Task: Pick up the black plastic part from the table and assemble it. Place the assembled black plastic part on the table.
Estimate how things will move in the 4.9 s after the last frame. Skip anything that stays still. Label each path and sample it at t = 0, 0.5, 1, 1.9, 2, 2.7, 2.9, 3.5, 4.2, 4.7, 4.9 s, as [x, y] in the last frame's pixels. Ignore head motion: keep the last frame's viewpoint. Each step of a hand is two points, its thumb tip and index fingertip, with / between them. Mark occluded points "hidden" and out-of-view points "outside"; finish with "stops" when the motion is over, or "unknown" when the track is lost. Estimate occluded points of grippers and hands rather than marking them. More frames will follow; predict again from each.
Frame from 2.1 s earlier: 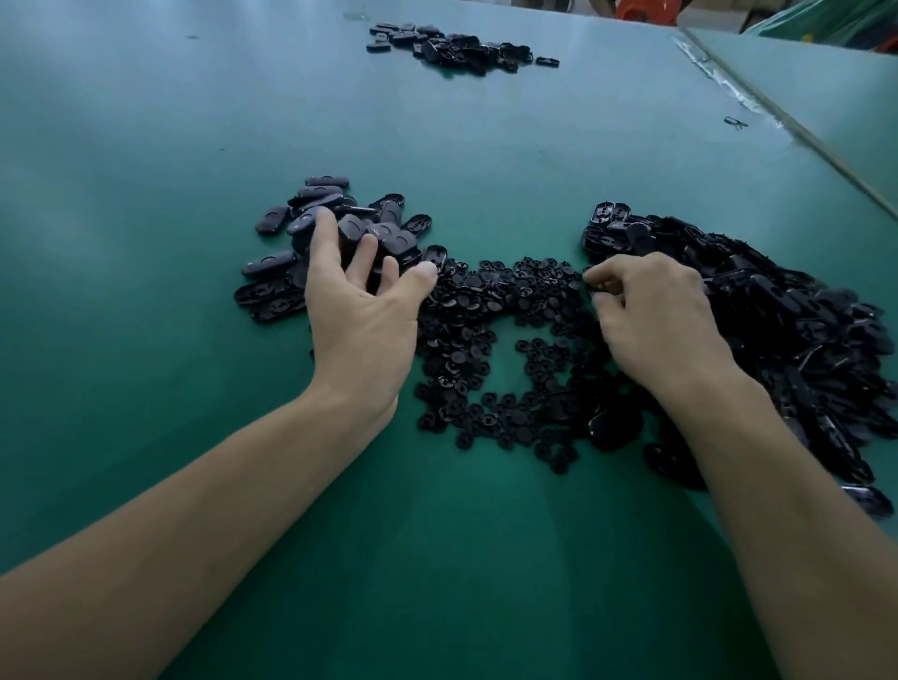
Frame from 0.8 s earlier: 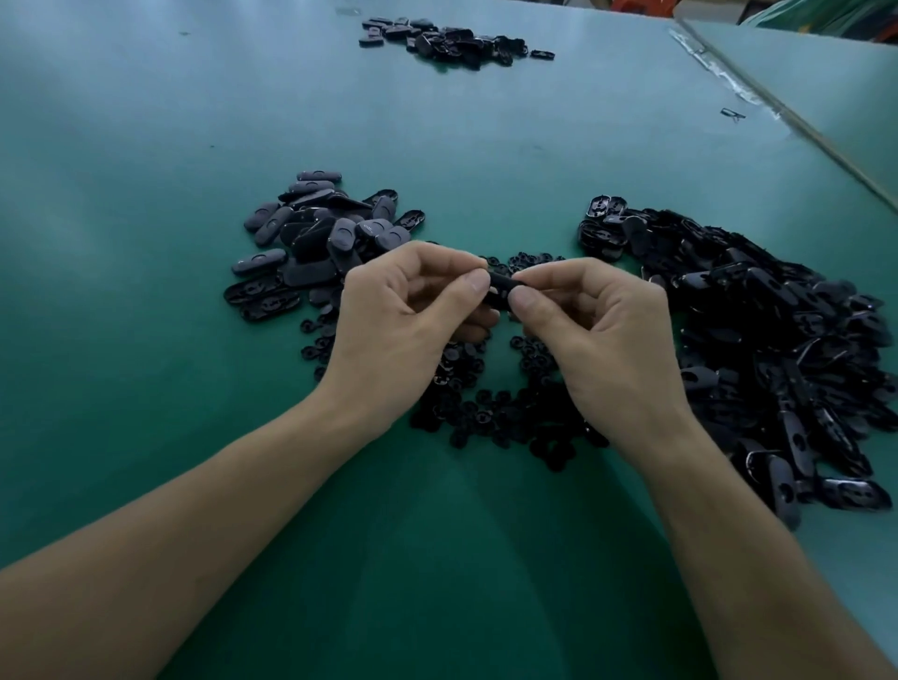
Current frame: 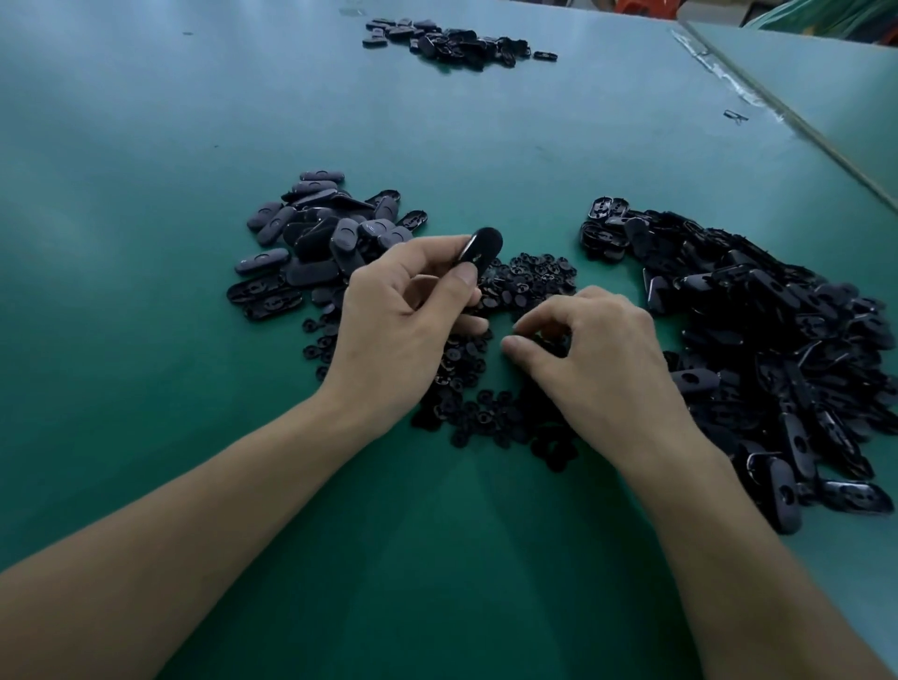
black oval plastic shell: [478, 252] [488, 268] [493, 281] [491, 291] [482, 287] [504, 297] [504, 297] [500, 300] [492, 299] [350, 225] [359, 237]
small round black button: hidden [539, 285] [510, 285] hidden hidden hidden hidden hidden hidden hidden hidden
left hand: [468, 268]/[484, 247] [481, 279]/[484, 270] [487, 293]/[492, 260] [491, 303]/[505, 276] [491, 299]/[498, 274] [503, 308]/[504, 278] [504, 306]/[505, 277] [502, 311]/[499, 280] [497, 304]/[494, 278] [424, 257]/[329, 205] [431, 267]/[320, 183]
right hand: [502, 333]/[509, 326] [537, 287]/[527, 267] [515, 286]/[513, 276] [506, 303]/[493, 290] [503, 301]/[486, 281] [512, 311]/[513, 286] [514, 308]/[515, 288] [512, 307]/[511, 302] [511, 299]/[507, 289] [589, 249]/[576, 211] [601, 253]/[572, 230]

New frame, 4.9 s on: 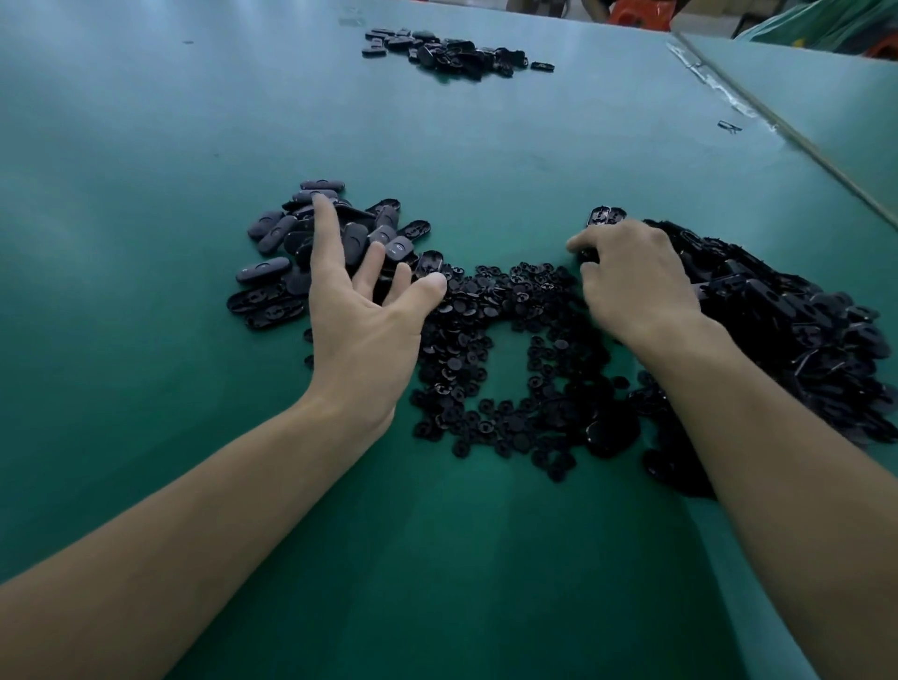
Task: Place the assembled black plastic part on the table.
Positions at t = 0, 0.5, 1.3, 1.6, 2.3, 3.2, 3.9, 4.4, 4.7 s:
black oval plastic shell: hidden [549, 260] [478, 281] [481, 282] [481, 284] [493, 296] [493, 308] stops
small round black button: hidden hidden hidden [516, 320] [536, 320] hidden hidden hidden hidden
left hand: [433, 277]/[323, 194] [483, 291]/[477, 263] [468, 283]/[474, 266] [472, 287]/[476, 273] [472, 290]/[475, 274] [485, 308]/[491, 285] [495, 322]/[503, 296] stops
right hand: [600, 263]/[571, 240] [562, 231]/[554, 208] [521, 319]/[525, 286] [516, 314]/[518, 310] [543, 308]/[538, 318] [517, 300]/[519, 272] [504, 313]/[504, 306] [511, 310]/[502, 304] [509, 318]/[503, 314]

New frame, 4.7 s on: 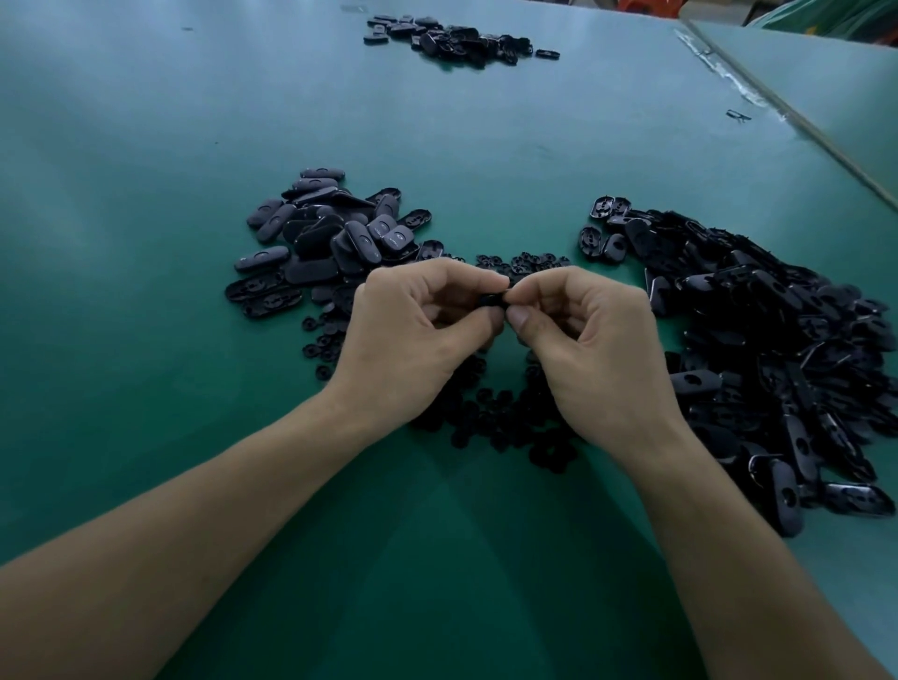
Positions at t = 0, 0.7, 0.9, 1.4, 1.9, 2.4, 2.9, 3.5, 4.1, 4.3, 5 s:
left hand: [499, 316]/[507, 285] [483, 298]/[495, 271] [488, 303]/[500, 276] [490, 306]/[503, 277] [488, 305]/[502, 278] [493, 311]/[505, 285] [486, 302]/[494, 278] [481, 299]/[492, 274] [492, 312]/[503, 284] [493, 314]/[506, 288] [490, 318]/[506, 293]
right hand: [507, 309]/[501, 304] [511, 292]/[510, 282] [507, 296]/[503, 287] [510, 294]/[502, 287] [513, 297]/[500, 290] [512, 301]/[499, 296] [520, 292]/[505, 273] [513, 293]/[512, 271] [509, 307]/[502, 297] [510, 302]/[515, 296] [514, 303]/[542, 293]

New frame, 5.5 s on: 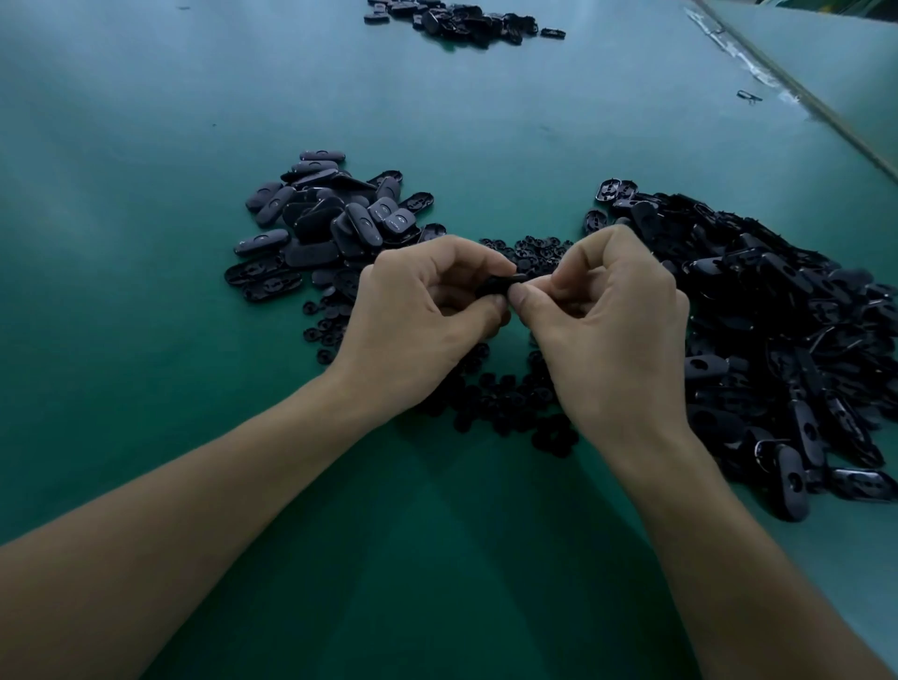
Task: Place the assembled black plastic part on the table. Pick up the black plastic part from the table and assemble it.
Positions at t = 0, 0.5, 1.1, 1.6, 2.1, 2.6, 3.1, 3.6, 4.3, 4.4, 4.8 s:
black oval plastic shell: [501, 283] [503, 281] [508, 276] [507, 280] [499, 282] [388, 207] [373, 207] [355, 207] stops
black oval plastic shell: [595, 222] [595, 222] [595, 222] [595, 222] [595, 222] [584, 219] [576, 216] [504, 268] [498, 273] [495, 262] [480, 252]
left hand: [499, 307]/[512, 274] [511, 300]/[514, 270] [503, 293]/[508, 268] [506, 295]/[506, 266] [497, 293]/[496, 271] [429, 240]/[389, 195] [441, 250]/[356, 178] [488, 263]/[496, 242] [517, 291]/[514, 238] [501, 272]/[503, 244] [492, 253]/[489, 243]
right hand: [515, 281]/[556, 286] [513, 281]/[536, 296] [518, 286]/[516, 251] [517, 290]/[518, 281] [510, 291]/[509, 279] [604, 244]/[572, 207] [602, 217]/[569, 196] [514, 270]/[506, 240] [536, 266]/[547, 237] [518, 284]/[515, 257] [482, 314]/[481, 306]

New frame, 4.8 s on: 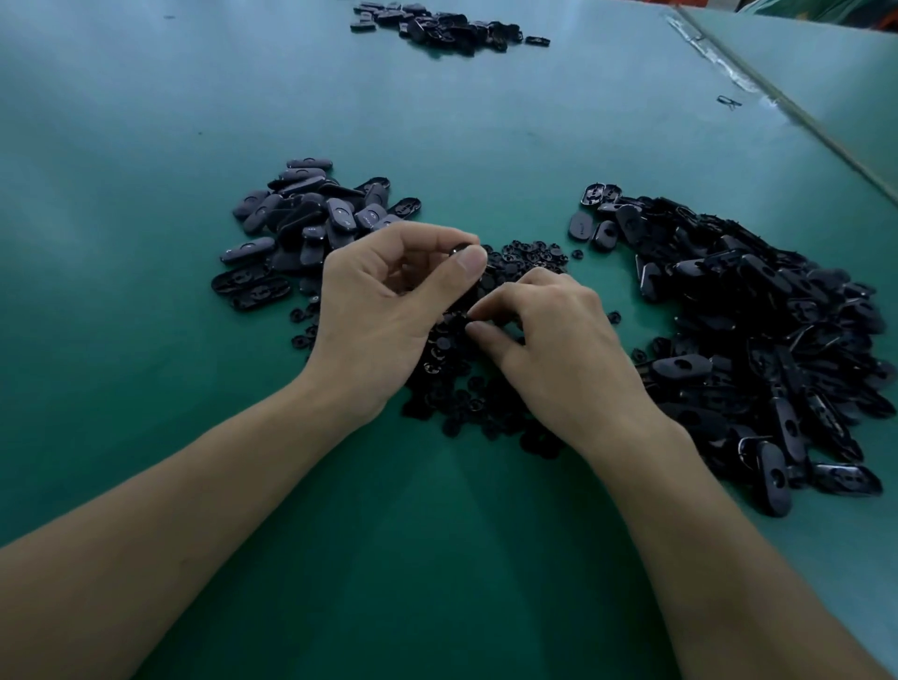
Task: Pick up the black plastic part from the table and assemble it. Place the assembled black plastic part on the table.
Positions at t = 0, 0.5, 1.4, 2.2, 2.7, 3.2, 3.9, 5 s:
black oval plastic shell: [463, 257] [479, 268] [477, 273] [478, 279] [477, 281] [485, 276] [488, 284] [436, 235]
small round black button: [467, 320] [511, 288] hidden hidden hidden hidden hidden hidden
left hand: [476, 257]/[473, 247] [467, 259]/[463, 243] [478, 282]/[477, 265] [482, 292]/[483, 274] [493, 300]/[487, 275] [482, 291]/[481, 271] [490, 297]/[483, 267] [420, 244]/[428, 227]
right hand: [468, 318]/[468, 310] [515, 285]/[512, 292] [488, 281]/[492, 271] [497, 287]/[488, 282] [499, 286]/[485, 274] [501, 286]/[497, 242] [499, 294]/[501, 280] [570, 260]/[558, 232]

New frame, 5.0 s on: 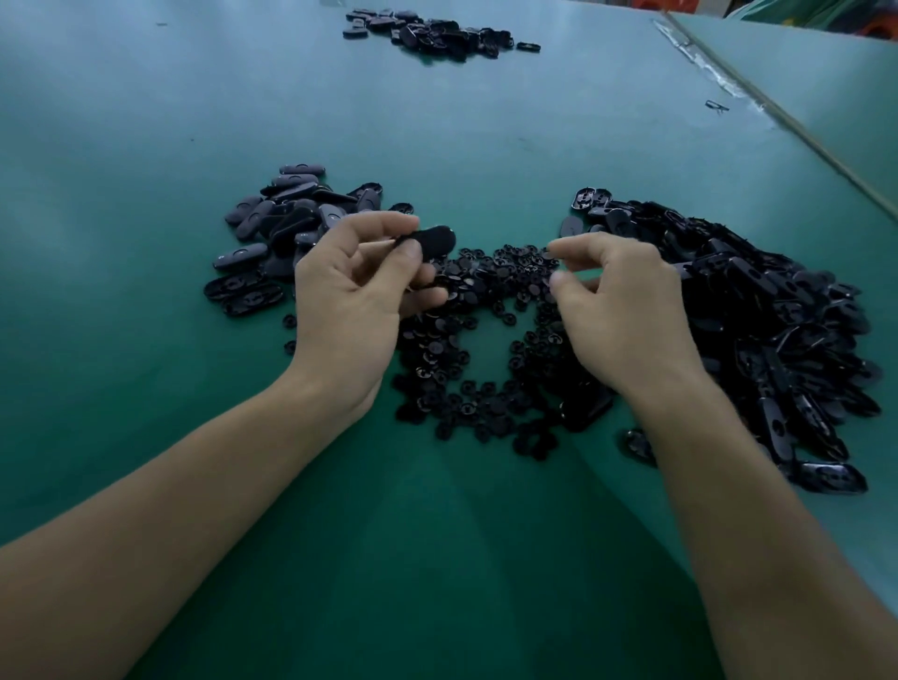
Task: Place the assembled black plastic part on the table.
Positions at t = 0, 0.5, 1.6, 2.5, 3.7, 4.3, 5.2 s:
black oval plastic shell: [427, 243] [345, 239] [322, 241] stops
black oval plastic shell: hidden hidden [588, 234] [491, 267] [493, 309] [449, 263] [454, 260]
dark oval plastic shell: [571, 227] [566, 232] [553, 227] stops
small round black button: hidden hidden hidden hidden hidden [460, 306] [500, 292]
left hand: [412, 251]/[419, 234] [408, 252]/[328, 200] [443, 273]/[444, 265] [460, 270]/[455, 248] [479, 279]/[483, 256] [439, 255]/[436, 242] [436, 260]/[440, 247]
right hand: [560, 265]/[548, 237] [580, 241]/[549, 231] [616, 240]/[593, 225] [490, 258]/[489, 226] [486, 284]/[486, 256] [470, 297]/[457, 285] [509, 293]/[511, 304]

